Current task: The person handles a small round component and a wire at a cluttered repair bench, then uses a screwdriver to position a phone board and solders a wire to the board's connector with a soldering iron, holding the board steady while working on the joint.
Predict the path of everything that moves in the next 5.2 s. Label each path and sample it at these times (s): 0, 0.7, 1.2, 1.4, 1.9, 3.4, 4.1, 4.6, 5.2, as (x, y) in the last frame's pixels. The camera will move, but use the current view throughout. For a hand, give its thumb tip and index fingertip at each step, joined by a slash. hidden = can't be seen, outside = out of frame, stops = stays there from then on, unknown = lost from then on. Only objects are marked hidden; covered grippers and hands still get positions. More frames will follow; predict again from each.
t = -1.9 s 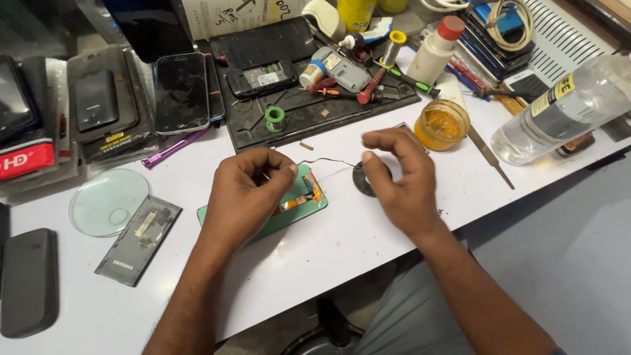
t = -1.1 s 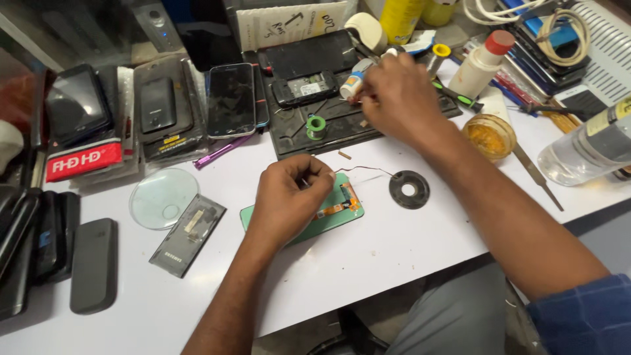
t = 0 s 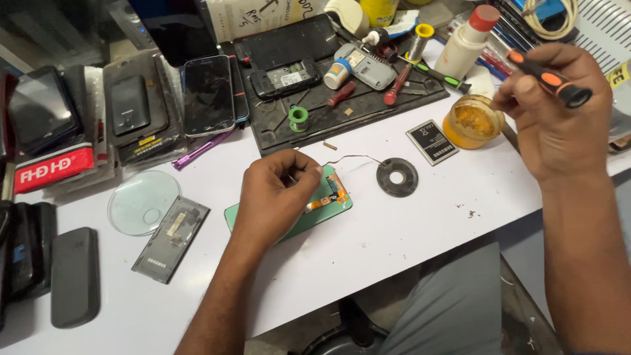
orange and black screwdriver: (544, 78) (515, 103) (513, 106) (524, 115) (403, 211) (357, 207) (354, 208) stops
green phone display panel: (304, 209) (304, 209) (304, 209) (304, 209) (304, 209) (292, 220) stops
black round disc with wire: (396, 177) (397, 178) (396, 178) (394, 177) (384, 177) (366, 178) stops
left hand: (318, 171)/(317, 178) (320, 175)/(319, 181) (321, 174)/(321, 181) (314, 172)/(315, 179) (315, 174)/(314, 179) (308, 161)/(309, 166) stops
right hand: (523, 75)/(529, 58) (502, 101)/(498, 104) (500, 104)/(495, 108) (518, 108)/(509, 111) (395, 214)/(396, 200) (359, 215)/(359, 194) (356, 215)/(351, 199) (359, 220)/(345, 205) (361, 224)/(341, 210)

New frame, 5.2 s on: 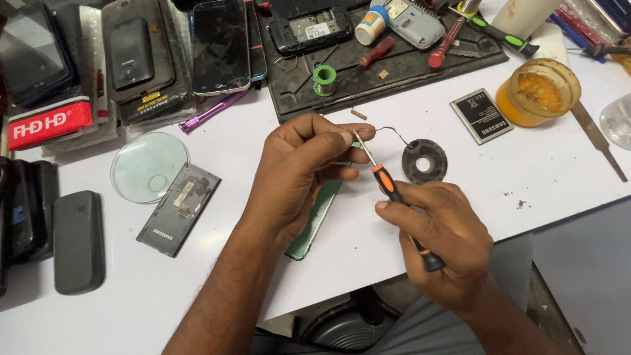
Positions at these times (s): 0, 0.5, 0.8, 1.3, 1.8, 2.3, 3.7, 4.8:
orange and black screwdriver: (398, 203) (412, 200) (396, 196) (397, 190) (395, 188) (403, 188) (454, 132) (454, 132)
green phone display panel: (318, 207) (318, 207) (318, 207) (319, 207) (317, 206) (318, 205) (309, 183) (282, 184)
black round disc with wire: (424, 163) (423, 164) (422, 164) (422, 164) (420, 162) (419, 161) (397, 167) (363, 169)
left hand: (344, 135)/(345, 142) (342, 133)/(343, 139) (344, 135)/(345, 142) (341, 136)/(342, 141) (339, 131)/(342, 138) (338, 130)/(342, 135) (321, 126)/(323, 131) (288, 152)/(297, 159)
right hand: (405, 220)/(385, 204) (408, 219)/(396, 200) (398, 217)/(383, 202) (408, 216)/(387, 198) (411, 217)/(389, 202) (415, 216)/(393, 199) (296, 276)/(302, 222) outside

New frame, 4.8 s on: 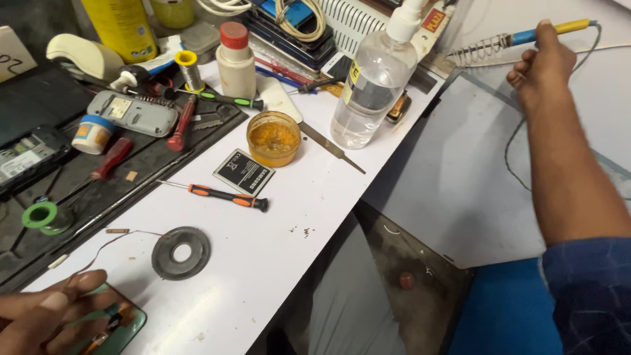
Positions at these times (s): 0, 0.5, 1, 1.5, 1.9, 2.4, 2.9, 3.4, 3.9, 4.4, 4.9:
blue and yellow soldering iron: (523, 37) (441, 93) (310, 182) (240, 229) (249, 244) (242, 258) (244, 259) (246, 258) (245, 249) (240, 250) (237, 257)
black round disc with wire: (181, 252) (166, 250) (155, 270) (158, 260) (160, 259) (163, 256) (168, 252) (169, 253) (163, 257) stops
left hand: (58, 294)/(85, 290) (85, 289)/(92, 287) outside/(81, 348) (101, 342)/(101, 337) (104, 353)/outside (108, 345)/(116, 352) (120, 341)/(127, 350) (124, 341)/(125, 351) (126, 338)/(117, 351) (118, 341)/(112, 346) (120, 339)/(111, 340)

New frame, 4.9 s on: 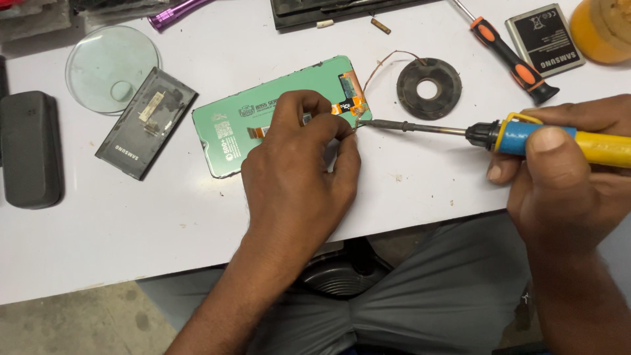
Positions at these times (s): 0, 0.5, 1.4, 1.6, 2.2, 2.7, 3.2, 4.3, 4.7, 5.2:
blue and yellow soldering iron: (513, 138) (515, 139) (518, 137) (517, 137) (528, 137) (523, 137) (524, 139) (529, 146) stops
right hand: (548, 128)/(540, 122) (553, 133)/(539, 126) (556, 129)/(534, 132) (550, 131)/(531, 132) (567, 131)/(540, 128) (556, 130)/(538, 133) (563, 132)/(536, 141) (542, 136)/(546, 148) (544, 131)/(545, 145) (530, 138)/(542, 145)

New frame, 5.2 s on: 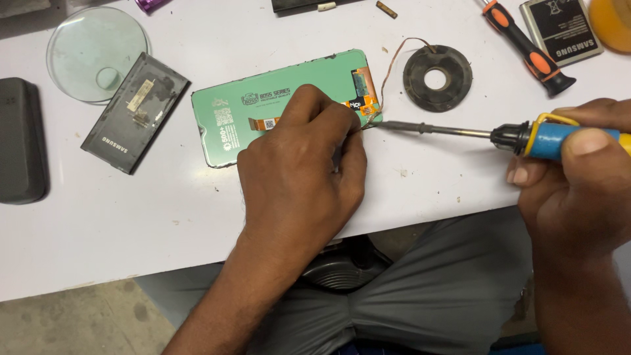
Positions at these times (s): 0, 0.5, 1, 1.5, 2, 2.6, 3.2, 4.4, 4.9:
blue and yellow soldering iron: (542, 140) (541, 141) (559, 139) (585, 140) (570, 141) (553, 130) (552, 131) (563, 129) (552, 127)
green phone display panel: (283, 106) (285, 103) (286, 101) (336, 93) (295, 97) (277, 103) stops
left hand: (353, 132)/(349, 136) (351, 131)/(346, 135) (342, 156)/(337, 133) (337, 58)/(313, 73) (336, 95)/(334, 41) (327, 98)/(319, 41) stops
right hand: (543, 133)/(558, 141) (566, 126)/(557, 135) (578, 127)/(571, 133) (630, 142)/(580, 147) (619, 138)/(577, 135) (593, 134)/(561, 126) (593, 124)/(551, 128) (591, 124)/(550, 126) (590, 118)/(551, 125)

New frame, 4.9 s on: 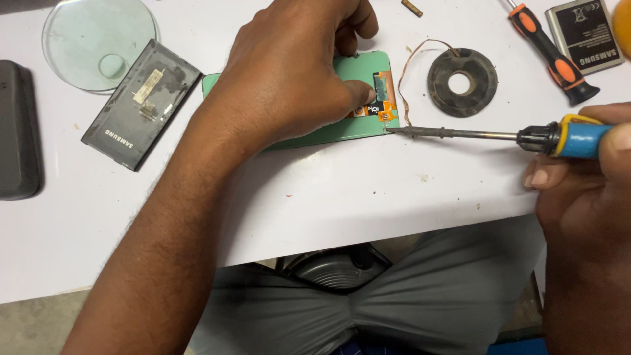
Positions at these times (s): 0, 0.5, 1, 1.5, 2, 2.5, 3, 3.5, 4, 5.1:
blue and yellow soldering iron: (575, 139) (584, 137) (572, 140) (575, 141) (583, 140) (590, 123) (600, 100) (609, 88) (617, 82) (530, 76)
green phone display panel: (310, 106) (311, 106) (312, 105) (312, 105) (311, 105) (310, 105) (310, 105) (309, 106) (309, 108) (299, 123)
left hand: (358, 99)/(356, 42) (361, 99)/(358, 43) (362, 100)/(358, 41) (364, 101)/(360, 40) (360, 100)/(359, 42) (358, 98)/(359, 42) (360, 100)/(358, 38) (362, 100)/(361, 38) (358, 102)/(358, 42) (344, 115)/(340, 55)
right hand: (615, 133)/(572, 137) (628, 133)/(573, 139) (617, 135)/(572, 133) (621, 136)/(571, 139) (624, 137)/(574, 140) (600, 127)/(568, 130) outside/(568, 143) outside/(578, 133) outside/(585, 124) (536, 23)/(527, 78)

